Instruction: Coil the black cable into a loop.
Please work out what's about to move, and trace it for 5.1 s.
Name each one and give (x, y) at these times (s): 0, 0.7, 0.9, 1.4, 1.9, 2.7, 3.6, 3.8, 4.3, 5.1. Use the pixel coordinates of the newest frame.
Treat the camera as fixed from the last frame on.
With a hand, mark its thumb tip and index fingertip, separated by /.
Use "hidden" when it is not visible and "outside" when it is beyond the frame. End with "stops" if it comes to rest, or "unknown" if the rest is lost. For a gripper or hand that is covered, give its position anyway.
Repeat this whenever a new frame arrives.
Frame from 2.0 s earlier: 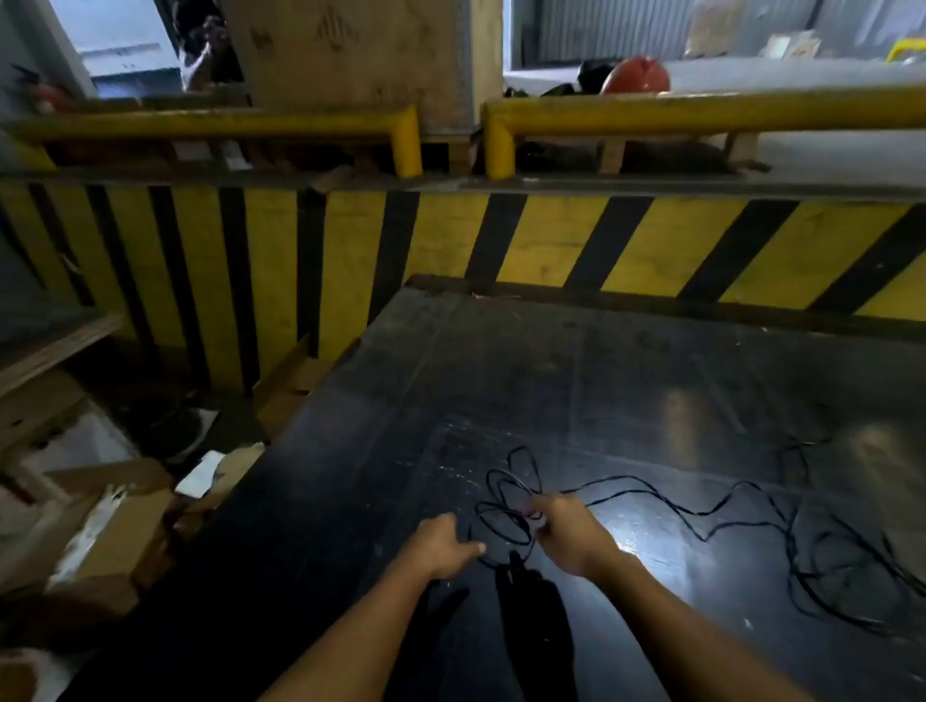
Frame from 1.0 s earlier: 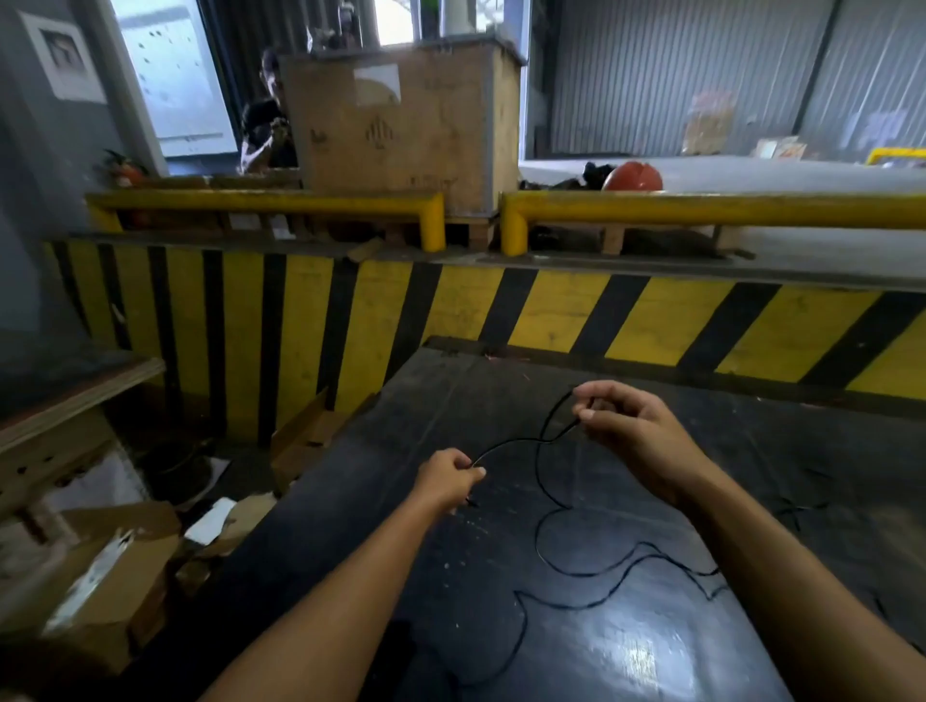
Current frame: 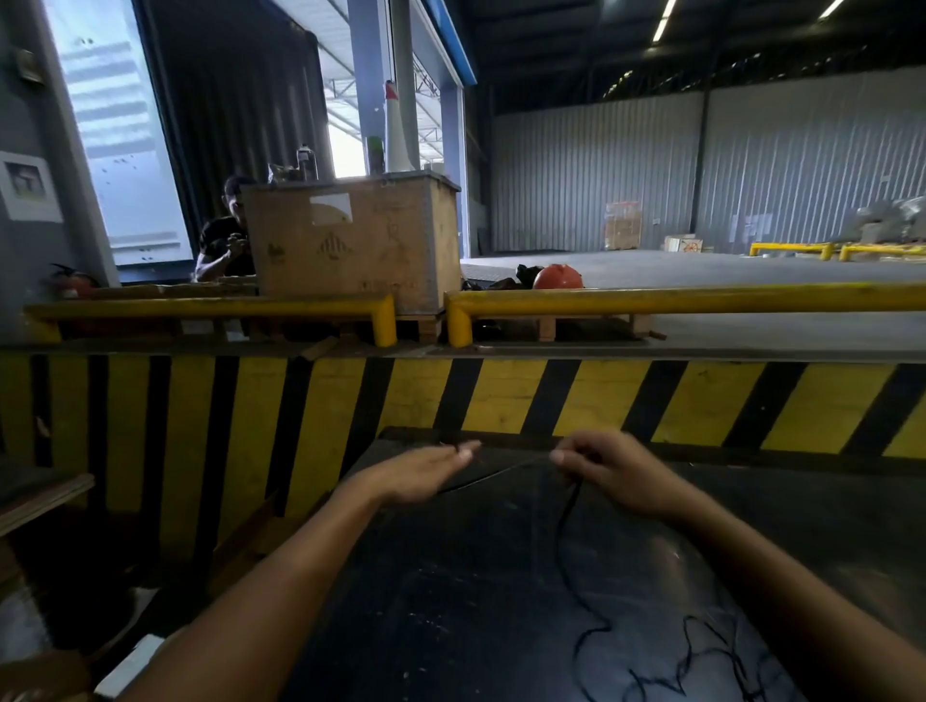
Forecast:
black cable: (586, 608) (502, 399) (513, 441) (527, 363) (507, 445) (486, 460) (511, 444) (548, 469) (531, 372) (574, 365)
left hand: (471, 447)/(480, 436) (508, 332)/(525, 307) (504, 414)/(518, 406) (508, 287)/(545, 268) (527, 420)/(549, 429) (514, 427)/(531, 438) (530, 398)/(544, 397) (572, 414)/(604, 419) (526, 317)/(555, 300) (571, 313)/(604, 297)
right hand: (550, 455)/(550, 468) (494, 546)/(510, 576) (568, 436)/(574, 446) (518, 468)/(513, 494) (615, 360)/(615, 366) (589, 393)/(591, 398) (611, 400)/(614, 397) (619, 336)/(631, 334) (560, 481)/(561, 493) (538, 531)/(536, 538)

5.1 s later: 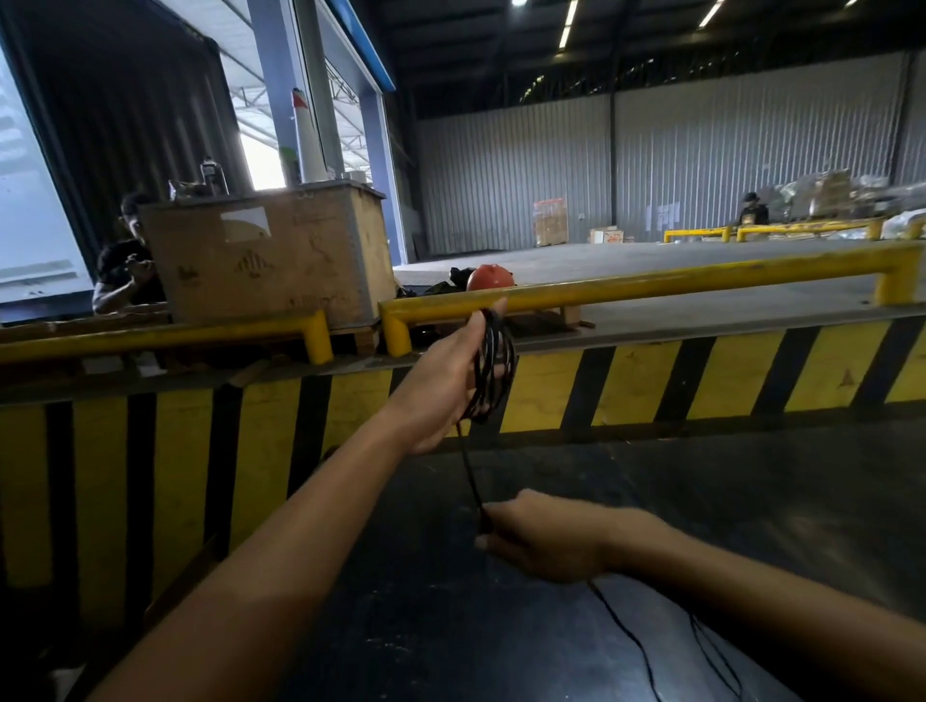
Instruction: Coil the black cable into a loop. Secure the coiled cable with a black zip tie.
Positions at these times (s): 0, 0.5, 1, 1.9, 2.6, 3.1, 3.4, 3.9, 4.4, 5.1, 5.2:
black cable: (491, 368) (508, 408) (434, 431) (445, 427) (484, 409) (482, 484) (484, 530) (553, 647) outside (558, 692) (571, 662)
black strap tie with white tag: hidden hidden hidden hidden hidden hidden hidden outside outside (643, 618) (628, 582)
left hand: (480, 316)/(511, 297) (489, 347)/(539, 339) (460, 385)/(475, 399) (471, 400)/(472, 430) (481, 343)/(510, 371) (504, 379)/(500, 480) (505, 416)/(503, 508) (563, 554)/(542, 617) (560, 674)/(520, 695) (596, 635)/(578, 659) (615, 603)/(601, 617)
right hand: (474, 538)/(474, 544) (527, 362)/(525, 389) (520, 369)/(526, 381) (498, 407)/(497, 414) (467, 478)/(476, 488) (494, 454)/(502, 461) (499, 487)/(493, 494) (558, 596)/(558, 593) outside (646, 616)/(653, 604) (631, 578)/(632, 558)

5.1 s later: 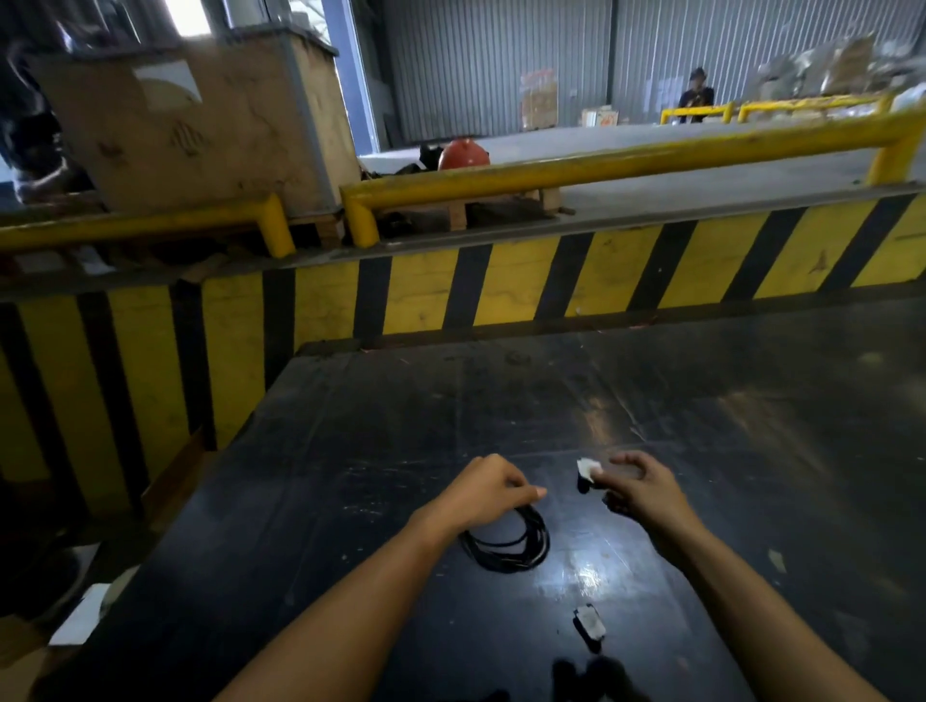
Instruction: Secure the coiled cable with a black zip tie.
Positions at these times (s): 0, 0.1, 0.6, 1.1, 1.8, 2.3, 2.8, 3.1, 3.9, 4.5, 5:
black cable: (506, 536) (518, 511) (512, 439) (527, 433) (531, 396) (530, 403) (525, 368) (529, 371) (546, 392) (548, 437) (552, 435)
black strap tie with white tag: (587, 473) (574, 441) (553, 364) (593, 309) (544, 320) (538, 334) (519, 311) (519, 318) (550, 349) (539, 399) (544, 397)
left hand: (544, 489)/(527, 510) (562, 461)/(549, 475) (551, 379)/(552, 402) (565, 362)/(564, 384) (532, 297)/(546, 351) (536, 302)/(537, 365) (503, 281)/(517, 329) (506, 288)/(521, 332) (537, 329)/(543, 362) (535, 373)/(546, 400) (534, 383)/(555, 415)
right hand: (592, 473)/(599, 463) (579, 440)/(583, 424) (560, 373)/(555, 355) (605, 298)/(598, 305) (550, 333)/(548, 318) (546, 334)/(545, 320) (536, 358)/(533, 367) (522, 365)/(520, 367) (559, 337)/(550, 347) (549, 393)/(545, 370) (554, 394)/(550, 384)

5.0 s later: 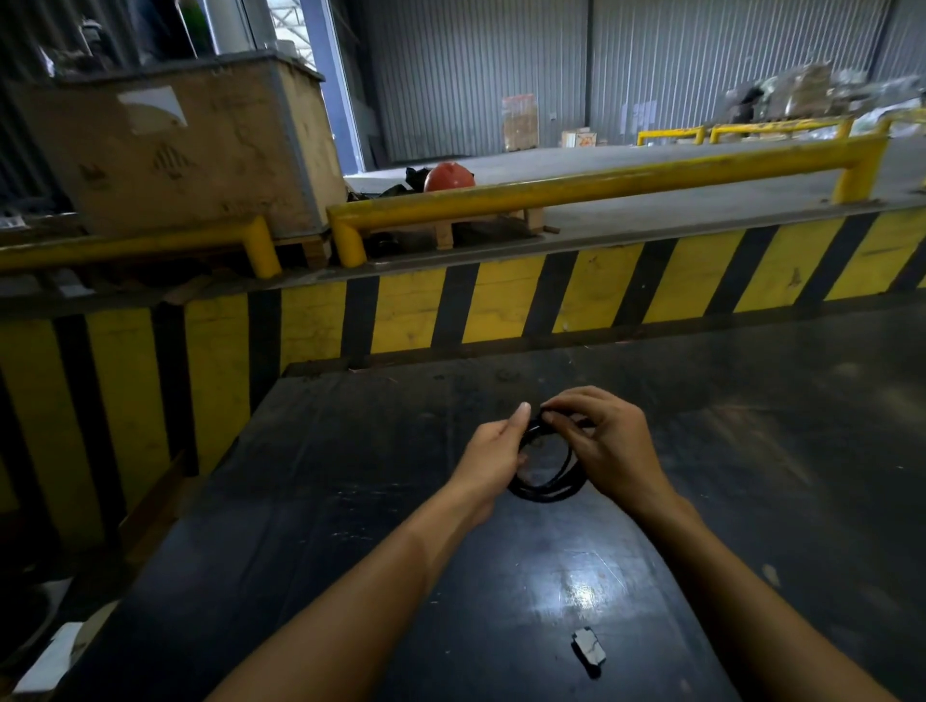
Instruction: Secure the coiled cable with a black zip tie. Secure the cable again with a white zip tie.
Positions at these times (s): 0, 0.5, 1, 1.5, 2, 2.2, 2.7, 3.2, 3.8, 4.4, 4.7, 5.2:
black cable: (547, 457) (545, 531) (548, 497) (487, 573) (475, 538) (500, 486) (507, 414) (495, 385) (530, 365) (524, 370) (529, 382) (540, 385)
black strap tie with white tag: (538, 420) (535, 490) (572, 465) (514, 565) hidden hidden hidden (527, 403) (563, 404) (523, 423) (518, 435) (538, 430)
black strap tie with white tag: (587, 648) (587, 648) (587, 648) (585, 642) (545, 505) (536, 426) (540, 357) (581, 316) (547, 331) (554, 288) (525, 309) (527, 326)
left hand: (527, 404)/(549, 437) (526, 458)/(528, 485) (544, 485)/(539, 491) (484, 562)/(476, 550) (500, 502)/(506, 494) (530, 446)/(538, 449) (530, 367)/(541, 375) (511, 306)/(520, 327) (522, 363)/(526, 348) (507, 329)/(527, 338) (511, 334)/(520, 335) (522, 334)/(544, 336)
right hand: (547, 416)/(543, 405) (540, 497)/(536, 484) (558, 474)/(558, 460) (578, 638)/(596, 649) (550, 505)/(547, 509) (541, 428)/(557, 427) (551, 362)/(545, 358) (585, 312)/(565, 321) (557, 331)/(551, 333) (565, 297)/(558, 288) (545, 315)/(538, 319) (538, 332)/(531, 323)

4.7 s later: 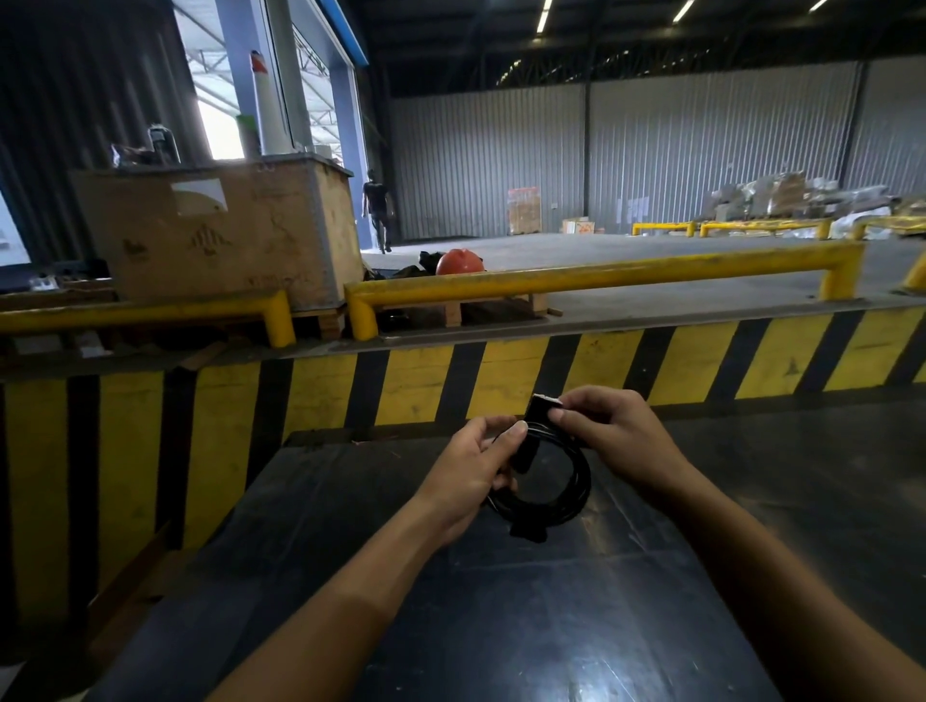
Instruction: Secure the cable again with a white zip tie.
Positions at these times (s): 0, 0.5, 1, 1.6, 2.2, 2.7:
black cable: (538, 475) (550, 479) (546, 496) (534, 541) (553, 493) (537, 529)
black strap tie with white tag: (528, 530) (548, 526) (542, 538) (509, 582) (514, 501) (504, 524)
black strap tie with white tag: (540, 415) (542, 432) (547, 453) (551, 504) (576, 475) (561, 514)
left hand: (522, 427)/(530, 427) (532, 427)/(553, 431) (533, 441)/(554, 449) (536, 485)/(551, 492) (511, 501)/(538, 481) (523, 535)/(523, 521)
right hand: (554, 411)/(548, 414) (548, 428)/(541, 419) (558, 462)/(548, 456) (540, 515)/(538, 480) (571, 476)/(563, 467) (550, 517)/(557, 506)

